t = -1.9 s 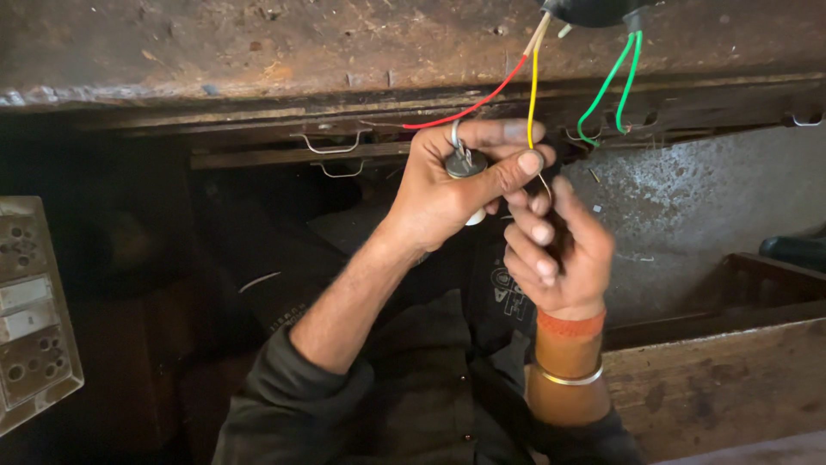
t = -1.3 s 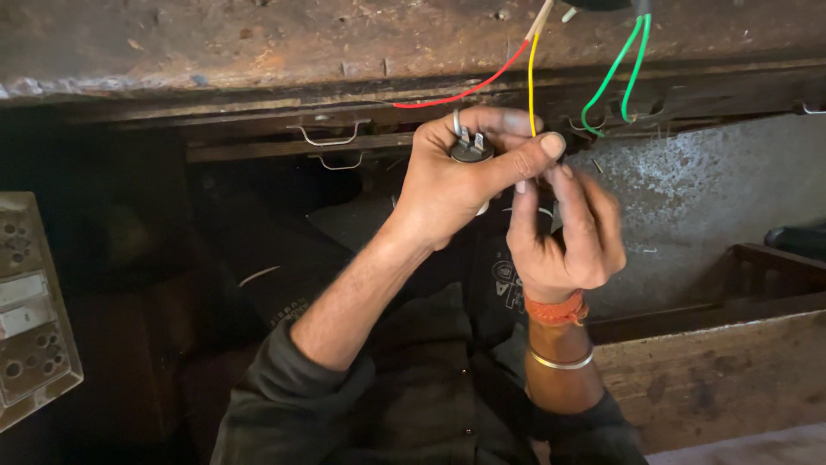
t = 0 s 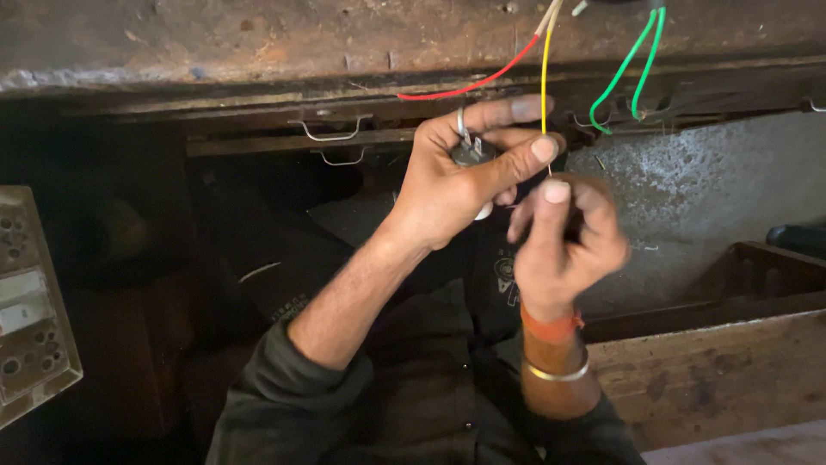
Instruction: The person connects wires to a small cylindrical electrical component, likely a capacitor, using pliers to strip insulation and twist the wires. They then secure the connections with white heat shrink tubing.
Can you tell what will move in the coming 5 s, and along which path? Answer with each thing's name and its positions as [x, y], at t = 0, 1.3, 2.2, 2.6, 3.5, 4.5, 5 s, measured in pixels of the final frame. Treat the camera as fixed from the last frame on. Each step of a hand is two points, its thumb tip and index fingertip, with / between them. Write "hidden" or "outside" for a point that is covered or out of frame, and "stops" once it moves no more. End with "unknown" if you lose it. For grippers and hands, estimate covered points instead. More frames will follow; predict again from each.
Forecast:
white cylindrical capacitor: [475, 168] [473, 161] [472, 167] [465, 177] [415, 141] hidden hidden
yellow wire: [545, 84] [544, 85] [540, 90] [528, 95] [425, 119] [351, 111] [320, 108]
left hand: [541, 154]/[546, 104] [550, 158]/[530, 103] [550, 160]/[543, 118] [531, 159]/[532, 111] [468, 153]/[447, 134] [387, 113]/[378, 105] [390, 165]/[383, 165]
right hand: [547, 182]/[557, 176] [545, 211]/[567, 198] [535, 210]/[577, 200] [551, 195]/[536, 201] [638, 133]/[631, 133] [595, 108]/[599, 115] [643, 161]/[648, 171]

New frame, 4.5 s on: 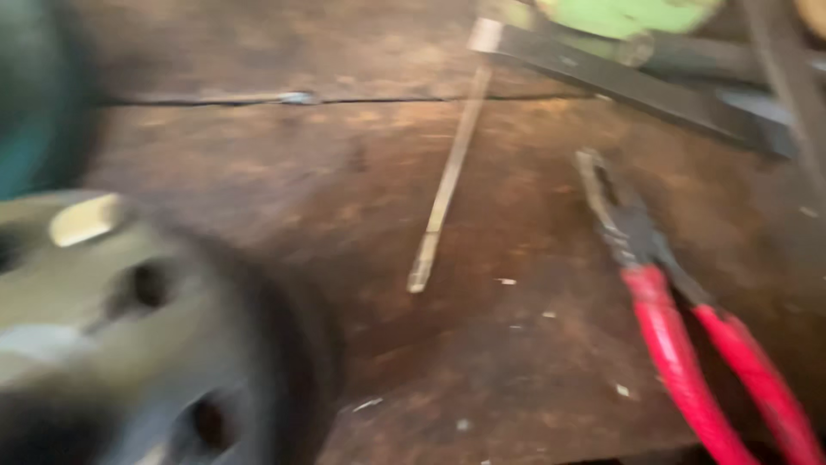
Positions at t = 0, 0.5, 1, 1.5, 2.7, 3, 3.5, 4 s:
cardboard box of scraps: hidden [555, 451] outside outside outside outside outside hidden
left hand: [251, 407]/[235, 405] outside outside outside outside outside outside unknown
right hand: [522, 331]/[530, 334] [593, 442]/[604, 446] outside outside outside outside unknown

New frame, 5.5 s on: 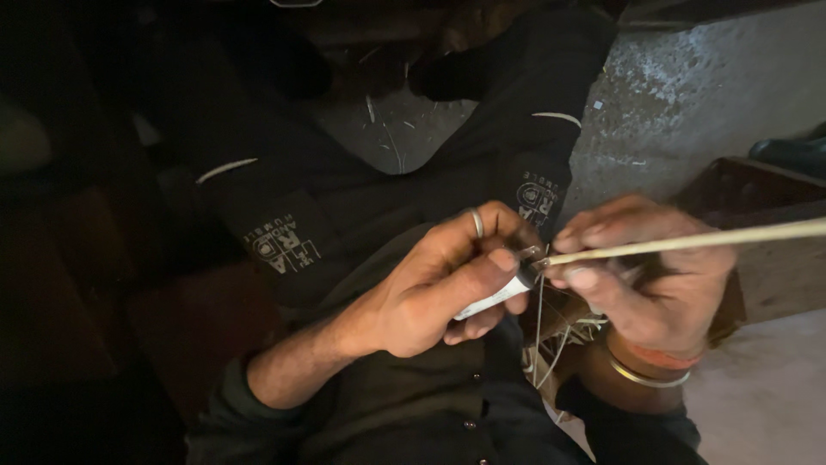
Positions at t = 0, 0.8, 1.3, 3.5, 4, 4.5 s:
white cylindrical capacitor: [497, 289] [493, 282] [494, 288] hidden hidden [470, 145]
long cream insulating sleeve: [684, 243] [681, 277] [670, 252] hidden hidden [720, 16]
left hand: [509, 258]/[534, 261] [519, 277]/[518, 261] [513, 270]/[517, 261] unknown
right hand: [581, 262]/[594, 231] [566, 297]/[565, 270] [570, 278]/[564, 260] unknown

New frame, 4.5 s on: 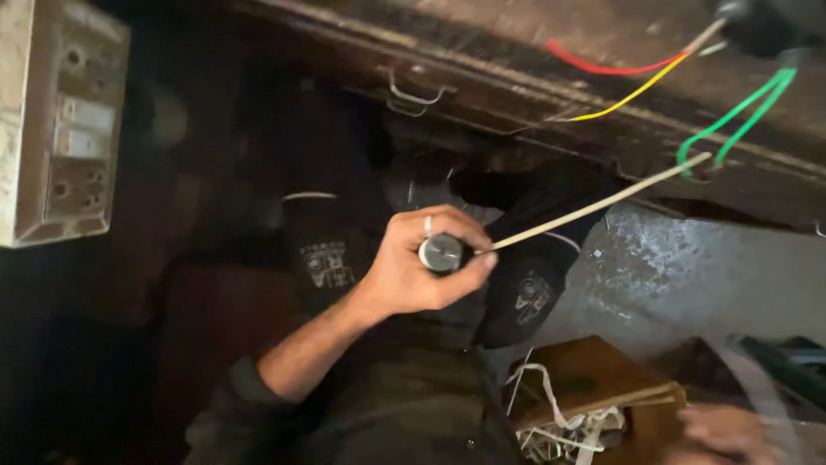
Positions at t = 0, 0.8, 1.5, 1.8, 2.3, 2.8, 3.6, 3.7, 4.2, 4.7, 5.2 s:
white cylindrical capacitor: [441, 253] [292, 275] [345, 278] [348, 278] [351, 267] [352, 266] [352, 267] [352, 274] [330, 256] [354, 265] [361, 270]
long cream insulating sleeve: [600, 204] [419, 254] [492, 238] [502, 236] [504, 249] [492, 240] [434, 241] [447, 234] [414, 240] [414, 301] [433, 278]
grey metal cutting pliers: hidden [532, 322] [436, 320] [435, 304] [435, 301] [436, 300] [404, 303] [409, 304] [489, 278] [496, 270] [530, 258]
left hand: [480, 264]/[473, 255] [339, 276]/[338, 269] [400, 278]/[397, 265] [401, 281]/[396, 269] [402, 278]/[399, 269] [403, 274]/[396, 266] [389, 268]/[379, 262] [390, 271]/[379, 265] [359, 266]/[357, 256] [392, 276]/[388, 264] [413, 279]/[412, 260]

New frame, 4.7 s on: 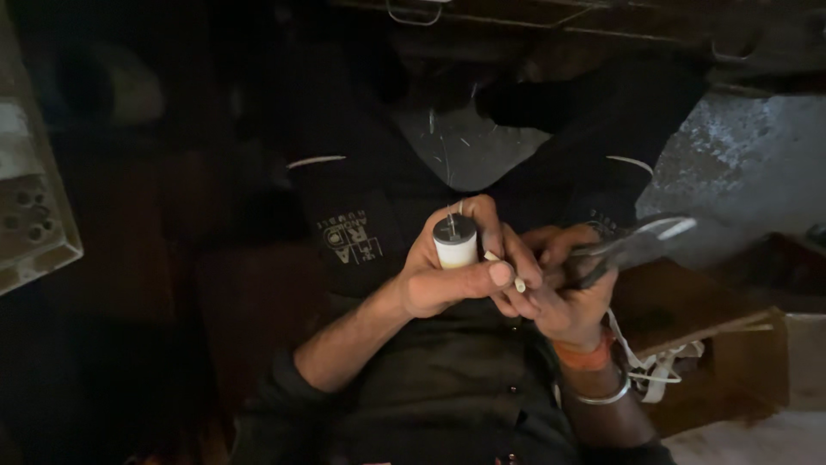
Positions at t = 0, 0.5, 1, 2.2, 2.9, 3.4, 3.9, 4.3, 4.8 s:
white cylindrical capacitor: [456, 247] [463, 252] [463, 243] [506, 267] [672, 369] [687, 381] [548, 253] [383, 208] [540, 259]
long cream insulating sleeve: [519, 283] [535, 253] [535, 259] [696, 254] [822, 460] [750, 437] hidden hidden hidden
grey metal cutting pliers: [619, 249] [678, 235] [665, 232] [588, 297] [718, 420] [730, 436] outside hidden hidden
left hand: [500, 261]/[495, 246] [524, 264]/[522, 241] [520, 265]/[519, 229] [571, 248]/[564, 235] [729, 391]/[726, 378] [722, 402]/[716, 388] [606, 255]/[610, 237] [463, 198]/[467, 173] [596, 295]/[592, 278]
right hand: [523, 277]/[551, 251] [552, 266]/[583, 247] [554, 277]/[583, 258] [544, 346]/[539, 308] [627, 425]/[636, 392] [660, 406]/[620, 397] [708, 377]/[712, 360] outside [594, 261]/[584, 248]

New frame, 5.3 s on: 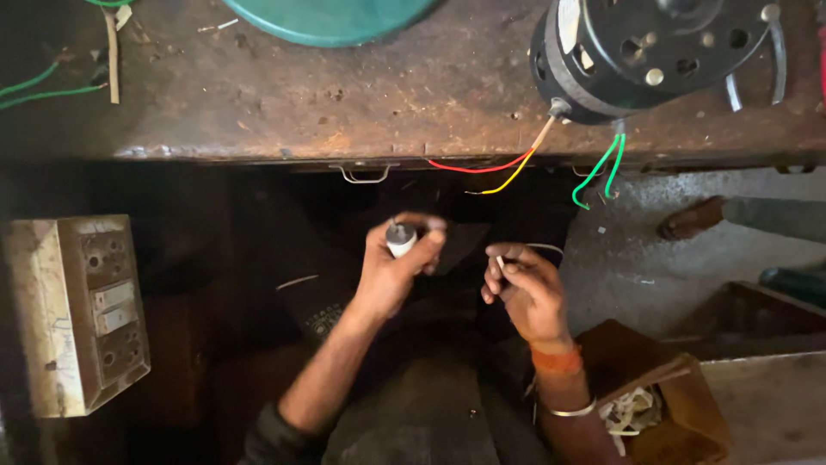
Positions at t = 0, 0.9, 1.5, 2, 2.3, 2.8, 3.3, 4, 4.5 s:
white cylindrical capacitor: [401, 240] [451, 206] [455, 205] [456, 211] [447, 204] [444, 206] [445, 245] [436, 254] [445, 269]
yellow wire: [514, 176] [497, 169] [501, 164] [491, 180] [479, 187] [474, 187] [491, 209] [509, 196] [494, 194]
short cream sleeve piece: [501, 265] [509, 262] [499, 258] [501, 247] [495, 245] [491, 231] [504, 180] [515, 166] [511, 165]
left hand: [444, 234]/[446, 225] [502, 216]/[505, 199] [507, 217]/[509, 196] [502, 221]/[506, 213] [496, 209]/[499, 210] [498, 196]/[504, 200] [491, 245]/[485, 231] [479, 265]/[467, 233] [470, 273]/[465, 240]
right hand: [512, 268]/[495, 246] [515, 270]/[512, 239] [506, 271]/[503, 247] [511, 256]/[511, 242] [506, 252]/[505, 239] [502, 235]/[503, 223] [512, 187]/[514, 178] [525, 228]/[512, 225] [506, 231]/[503, 200]

